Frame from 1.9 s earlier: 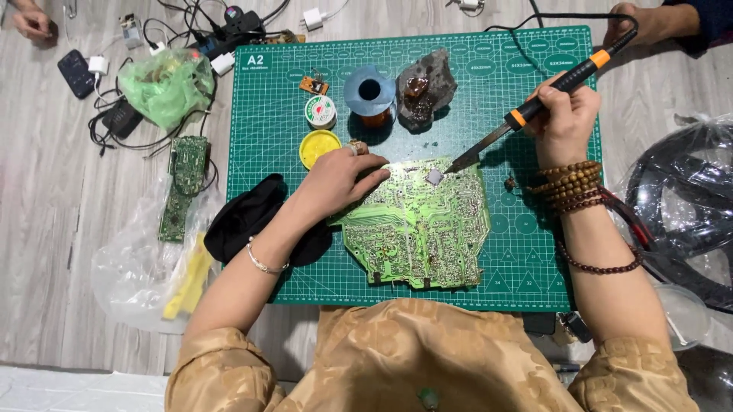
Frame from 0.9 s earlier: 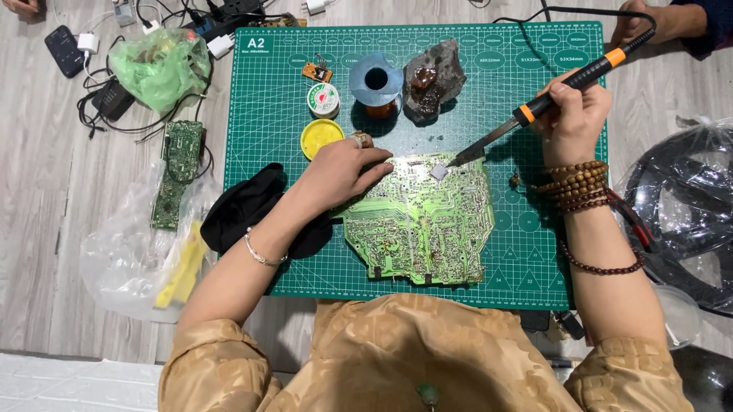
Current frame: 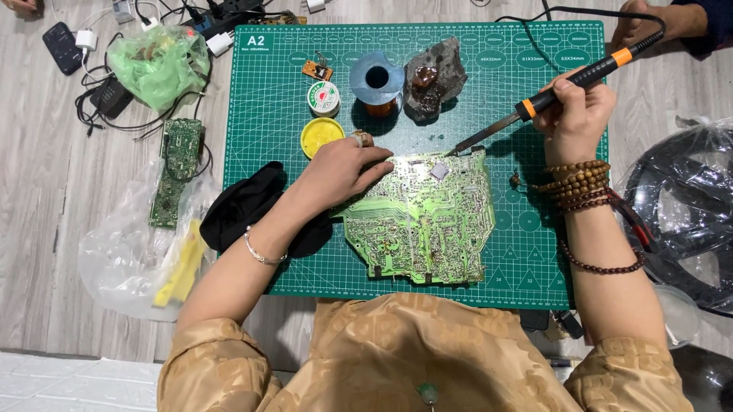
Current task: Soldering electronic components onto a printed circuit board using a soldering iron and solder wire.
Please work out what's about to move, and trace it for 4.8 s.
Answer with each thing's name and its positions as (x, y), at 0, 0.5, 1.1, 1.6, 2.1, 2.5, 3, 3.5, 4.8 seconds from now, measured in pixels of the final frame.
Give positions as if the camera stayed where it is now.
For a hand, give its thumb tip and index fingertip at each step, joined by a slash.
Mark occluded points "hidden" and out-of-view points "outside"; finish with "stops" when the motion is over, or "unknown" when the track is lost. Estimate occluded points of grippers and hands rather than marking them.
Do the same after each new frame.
black and orange soldering iron: (539, 102) (540, 101) (538, 102) (538, 101) (544, 102) (547, 101) (559, 99) (558, 89) (528, 71)
right hand: (563, 82)/(556, 90) (564, 81)/(558, 89) (562, 81)/(555, 90) (562, 81)/(555, 89) (570, 80)/(561, 87) (571, 79)/(560, 89) (589, 76)/(578, 83) (589, 71)/(575, 79) (554, 62)/(534, 76)

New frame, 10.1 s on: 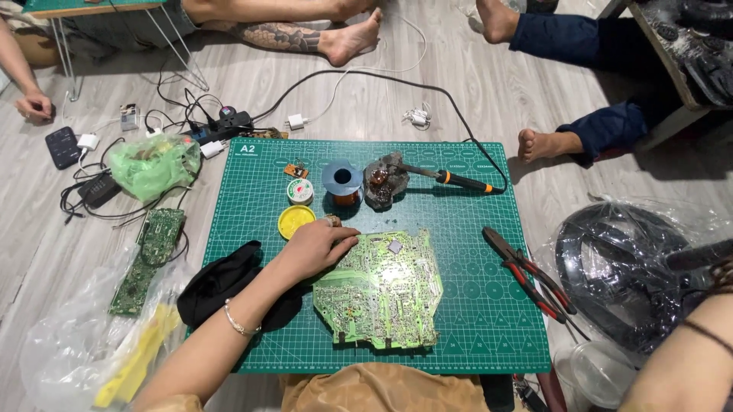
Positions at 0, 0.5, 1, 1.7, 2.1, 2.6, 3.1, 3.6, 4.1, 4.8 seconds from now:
black and orange soldering iron: (452, 179) (452, 179) (452, 179) (452, 179) (451, 179) (458, 177) (489, 182) (501, 184) (479, 186) (459, 194)

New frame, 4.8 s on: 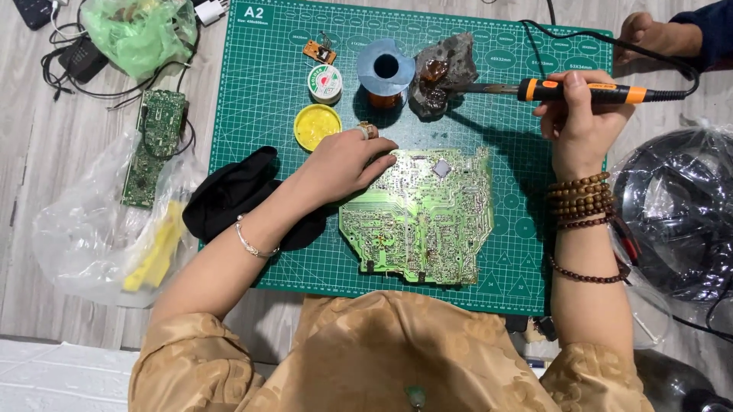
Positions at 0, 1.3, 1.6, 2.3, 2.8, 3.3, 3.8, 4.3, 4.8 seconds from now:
black and orange soldering iron: (546, 90) (543, 116) (543, 116) (543, 119) stops
right hand: (571, 74)/(560, 81) (574, 84)/(574, 92) (573, 85)/(572, 95) (570, 88)/(569, 97) (571, 89)/(572, 95) stops

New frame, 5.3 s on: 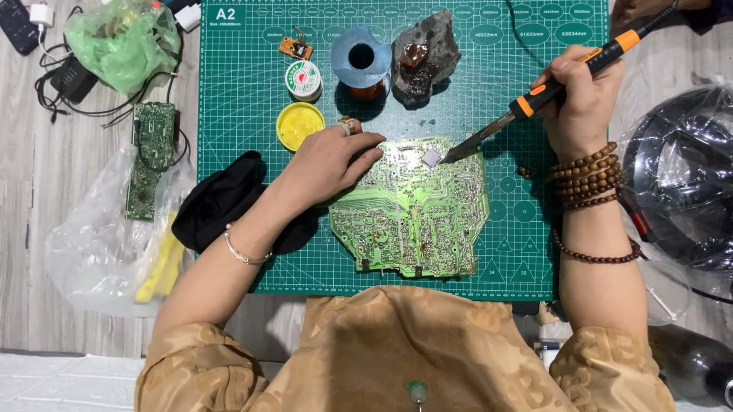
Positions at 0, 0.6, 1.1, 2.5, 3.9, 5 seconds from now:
right hand: (562, 64)/(558, 66) (558, 64)/(552, 66) (556, 61)/(554, 62) (565, 54)/(564, 55) (542, 59)/(538, 70) (553, 51)/(550, 57)

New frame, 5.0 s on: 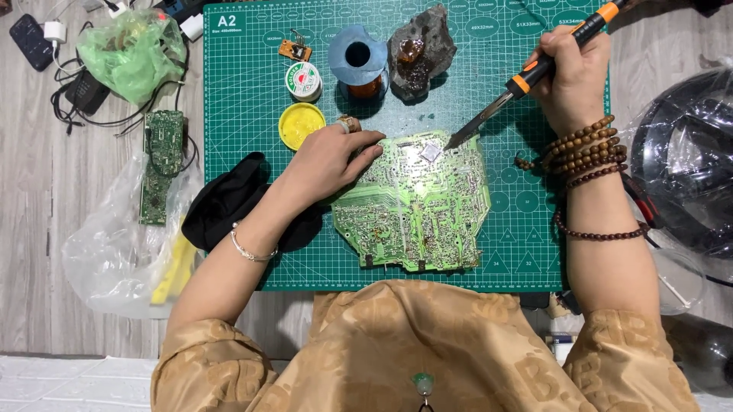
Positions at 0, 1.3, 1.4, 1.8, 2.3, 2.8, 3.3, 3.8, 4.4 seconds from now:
black and orange soldering iron: (530, 76) (530, 49) (549, 50) (537, 77) (532, 75) (536, 77) (527, 77) (537, 79) (564, 72)
right hand: (551, 39)/(547, 46) (558, 25)/(551, 34) (585, 18)/(571, 39) (566, 35)/(558, 50) (558, 38)/(557, 44) (562, 38)/(562, 41) (553, 40)/(550, 47) (561, 41)/(559, 41) (596, 29)/(598, 34)

